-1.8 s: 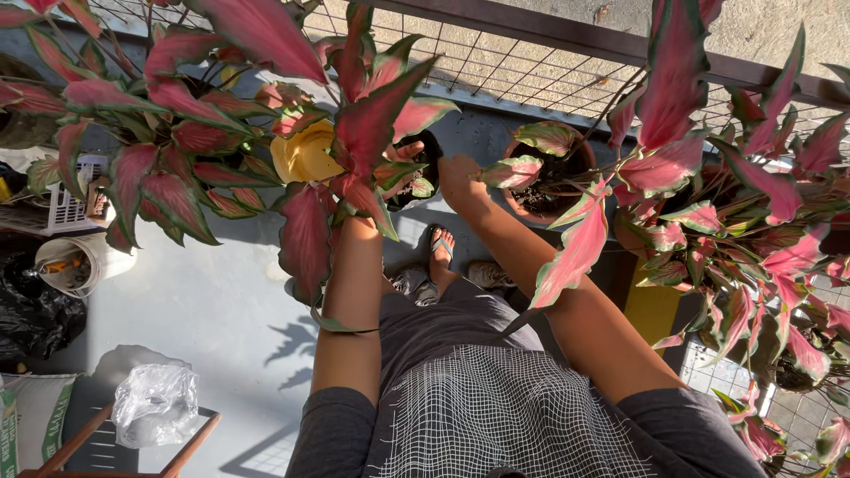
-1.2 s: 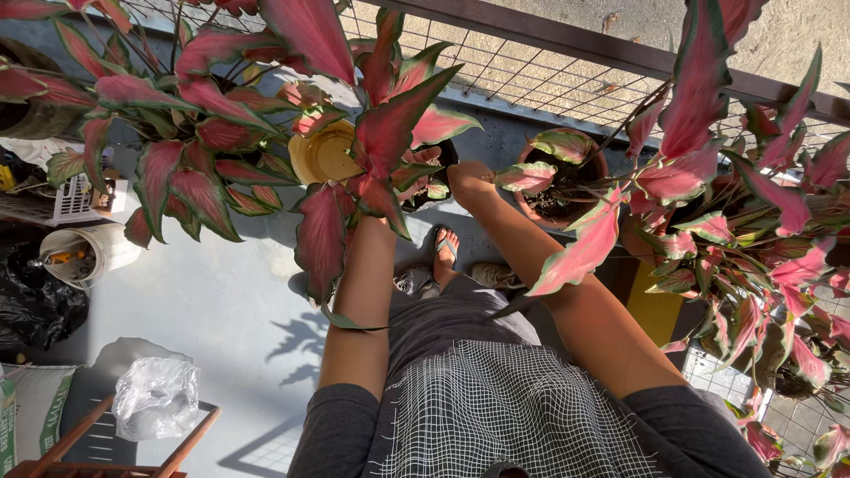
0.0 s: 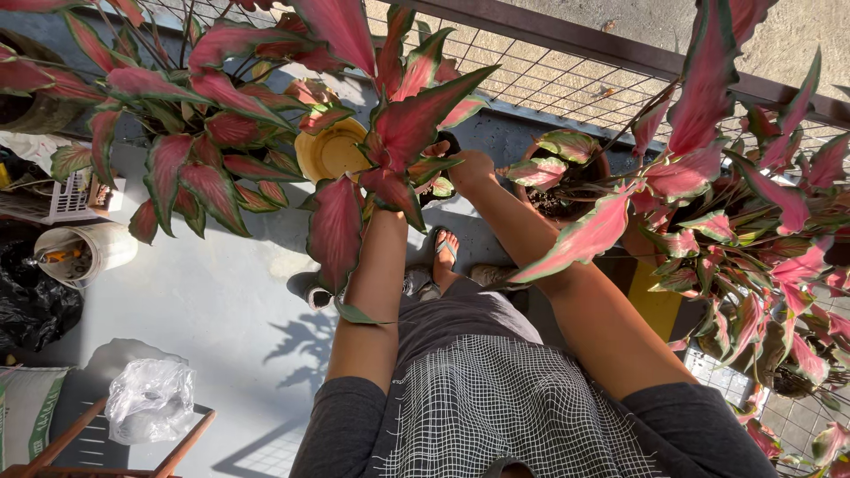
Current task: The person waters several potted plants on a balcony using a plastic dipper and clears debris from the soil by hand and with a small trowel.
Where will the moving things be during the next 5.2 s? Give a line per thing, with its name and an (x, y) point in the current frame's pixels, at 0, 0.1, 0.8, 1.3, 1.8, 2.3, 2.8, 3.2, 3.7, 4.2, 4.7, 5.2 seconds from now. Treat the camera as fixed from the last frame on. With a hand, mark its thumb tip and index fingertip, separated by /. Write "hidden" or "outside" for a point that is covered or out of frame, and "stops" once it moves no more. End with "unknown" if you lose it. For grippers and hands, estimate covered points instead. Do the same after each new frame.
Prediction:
small black trowel with wooden handle: hidden hidden hidden hidden (460, 204) (458, 201) (468, 229) (430, 311) (362, 277) (387, 204) (369, 203) (352, 201)
left hand: (386, 135)/(392, 128) (386, 135)/(392, 128) (392, 154)/(396, 146) (395, 162)/(399, 154) (393, 160)/(395, 154) (397, 157)/(400, 150) (390, 212)/(387, 206) (345, 274)/(343, 263) (243, 249)/(239, 233) (296, 83)/(295, 68) (331, 113)/(327, 103) (333, 90)/(327, 82)
right hand: (454, 167)/(454, 169) (462, 165)/(461, 167) (471, 191)/(464, 171) (469, 208)/(468, 202) (466, 210)/(459, 206) (470, 213)/(462, 211) (480, 239)/(473, 232) (452, 312)/(441, 304) (374, 301)/(364, 289) (370, 205)/(378, 215) (341, 190)/(345, 192) (338, 200)/(349, 194)

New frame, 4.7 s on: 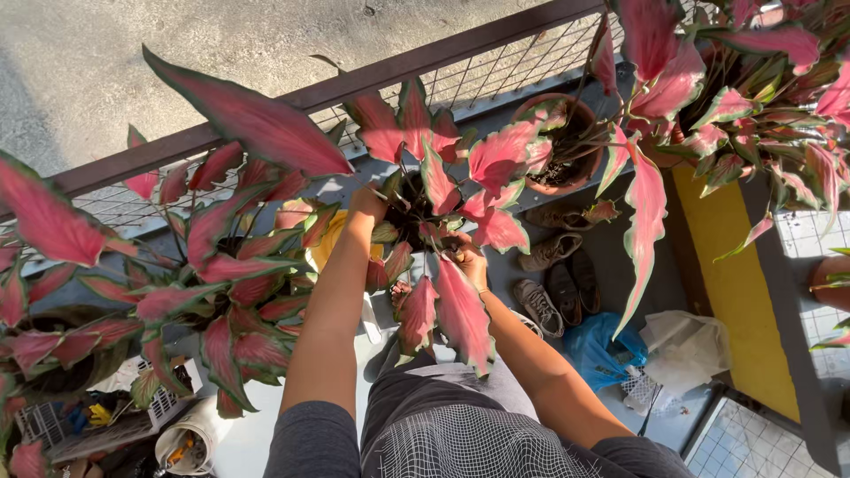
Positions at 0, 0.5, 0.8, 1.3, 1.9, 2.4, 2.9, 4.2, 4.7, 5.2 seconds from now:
small black trowel with wooden handle: (479, 252) (461, 259) (475, 263) (504, 238) (506, 256) (477, 285) (437, 391) (403, 393) (360, 313) (354, 322)
left hand: (394, 197)/(385, 191) (387, 177)/(378, 174) (374, 179)/(376, 166) (378, 283)/(373, 261) (443, 373)/(420, 348) (460, 436)/(443, 401) (373, 420)/(369, 403) (246, 317)/(272, 284) (259, 293)/(292, 268) (225, 311)/(280, 269)
right hand: (445, 255)/(449, 255) (448, 265)/(454, 255) (460, 276)/(472, 277) (491, 271)/(508, 271) (525, 287)/(529, 281) (507, 307)/(498, 293) (464, 406)/(456, 385) (415, 401)/(422, 379) (371, 314)/(375, 312) (357, 319)/(364, 319)

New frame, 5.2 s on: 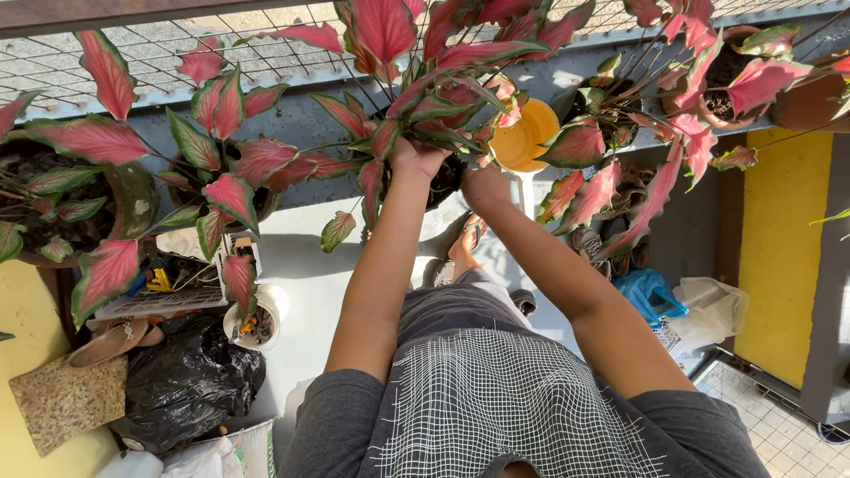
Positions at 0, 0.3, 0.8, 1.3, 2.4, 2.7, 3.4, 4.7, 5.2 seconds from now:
small black trowel with wooden handle: (469, 179) (465, 184) (457, 191) (459, 186) (449, 188) (446, 192) (436, 194) hidden (438, 192)
left hand: (363, 124)/(418, 100) (360, 123)/(416, 100) (370, 122)/(419, 106) (364, 120)/(423, 105) (397, 114)/(432, 112) (391, 116)/(427, 116) (397, 116)/(431, 116) (387, 106)/(432, 113) (390, 112)/(432, 118)
right hand: (466, 182)/(471, 185) (463, 193)/(464, 193) (462, 198)/(459, 192) (472, 195)/(460, 185) (444, 197)/(447, 193) (446, 192)/(454, 194) (439, 190)/(439, 197) (437, 191)/(442, 190) (438, 193)/(447, 197)

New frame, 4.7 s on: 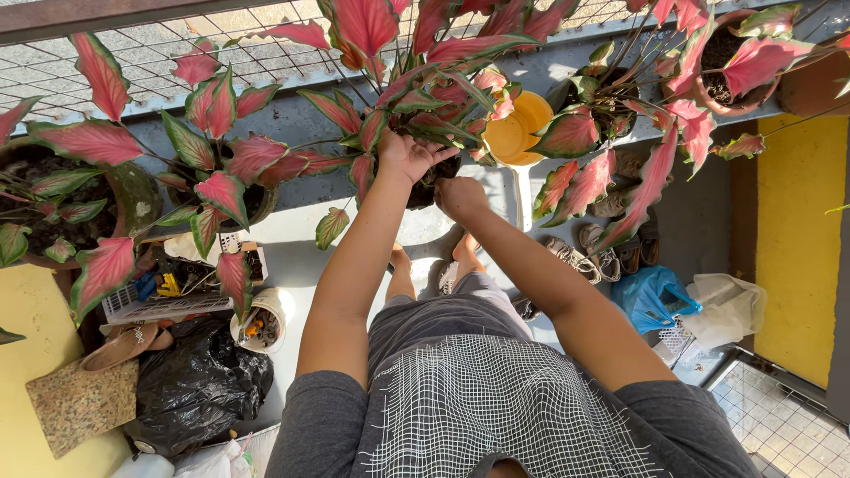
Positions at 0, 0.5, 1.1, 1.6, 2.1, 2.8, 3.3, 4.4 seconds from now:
small black trowel with wooden handle: hidden (440, 198) (448, 229) hidden hidden hidden hidden (488, 244)
left hand: (383, 116)/(429, 120) (386, 123)/(429, 125) (413, 241)/(419, 239) (385, 216)/(376, 203) (385, 208)/(389, 197) (384, 216)/(384, 197) (379, 215)/(383, 198) (441, 217)/(453, 223)
right hand: (439, 196)/(444, 196) (439, 199)/(450, 202) (448, 236)/(455, 218) (444, 228)/(450, 221) (444, 231)/(451, 224) (450, 234)/(456, 221) (443, 231)/(448, 220) (492, 259)/(502, 247)

